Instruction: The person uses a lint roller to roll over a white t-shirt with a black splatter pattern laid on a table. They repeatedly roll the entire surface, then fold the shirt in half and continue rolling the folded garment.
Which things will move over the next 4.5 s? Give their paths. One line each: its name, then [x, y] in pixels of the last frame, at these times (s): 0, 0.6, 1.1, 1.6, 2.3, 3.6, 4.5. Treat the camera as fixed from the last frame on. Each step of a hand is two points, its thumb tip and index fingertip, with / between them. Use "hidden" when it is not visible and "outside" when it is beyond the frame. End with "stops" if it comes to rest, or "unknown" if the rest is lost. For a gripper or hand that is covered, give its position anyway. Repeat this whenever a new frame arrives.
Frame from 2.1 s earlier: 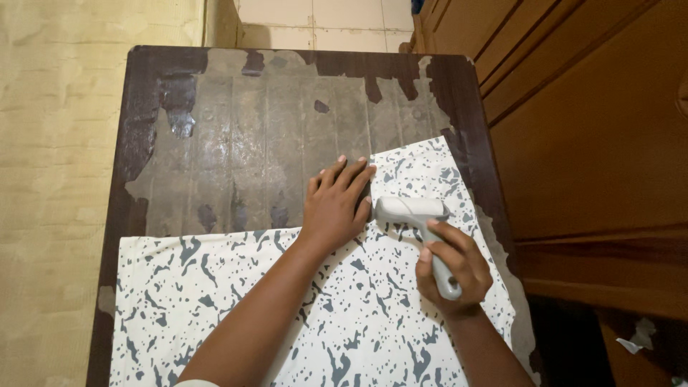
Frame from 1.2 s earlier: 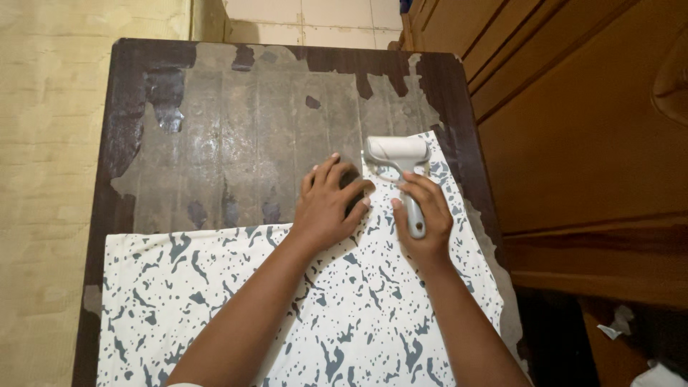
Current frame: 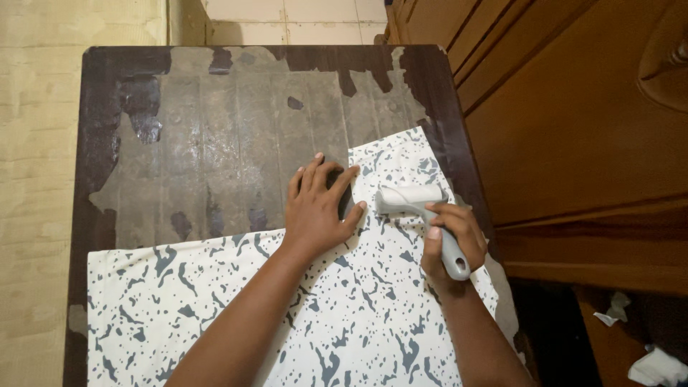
gray-handled lint roller: [426, 214] [410, 153] [461, 137] [435, 219] [414, 133] [401, 262] [499, 251]
left hand: [361, 207]/[355, 169] [363, 210]/[356, 169] [362, 211]/[356, 171] [362, 211]/[357, 171] [360, 211]/[355, 172] [361, 214]/[358, 176] [367, 221]/[361, 179]
right hand: [436, 225]/[435, 219] [417, 158]/[414, 152] [472, 150]/[466, 146] [451, 232]/[448, 223] [418, 151]/[416, 140] [422, 255]/[439, 249] [511, 235]/[532, 232]

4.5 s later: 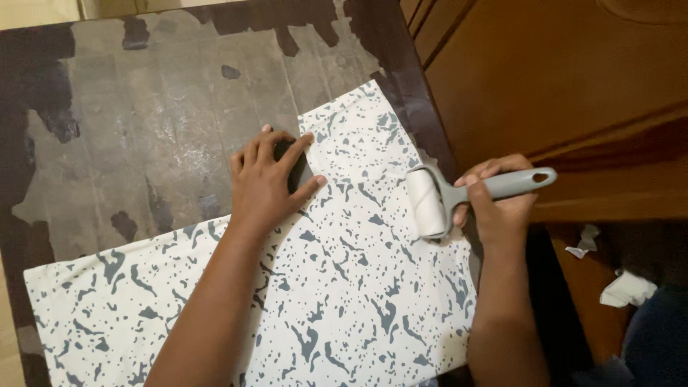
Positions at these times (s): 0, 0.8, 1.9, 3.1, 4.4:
gray-handled lint roller: [458, 196] [354, 239] [500, 191] [417, 217] [379, 221]
right hand: [469, 177]/[488, 171] [374, 227]/[390, 215] [517, 172]/[540, 171] [426, 207]/[449, 196] [407, 205]/[415, 204]

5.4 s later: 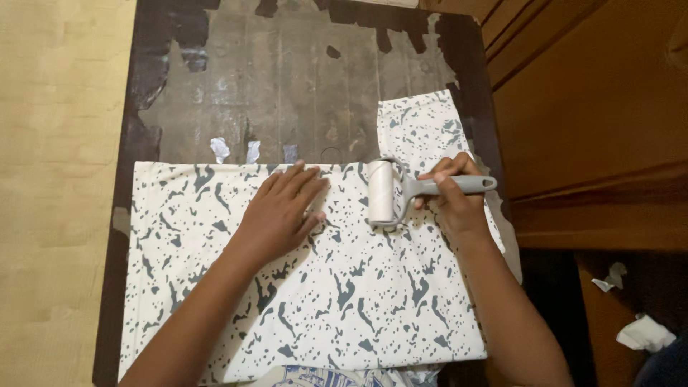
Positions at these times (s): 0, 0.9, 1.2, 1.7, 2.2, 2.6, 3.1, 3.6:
gray-handled lint roller: [412, 188] [472, 191] [531, 193] [320, 187] [191, 183] [162, 172] [152, 177] [181, 179]
left hand: [325, 213]/[324, 178] [282, 211]/[276, 170] [268, 213]/[263, 173] [197, 199]/[178, 165] [83, 203]/[106, 146] [59, 202]/[83, 141] [57, 199]/[100, 143] [99, 194]/[142, 156]
right hand: [439, 177]/[450, 175] [505, 180]/[508, 177] [568, 190]/[580, 184] [379, 182]/[360, 172] [241, 174]/[228, 172] [206, 166]/[196, 163] [190, 193]/[149, 179] [225, 194]/[183, 182]

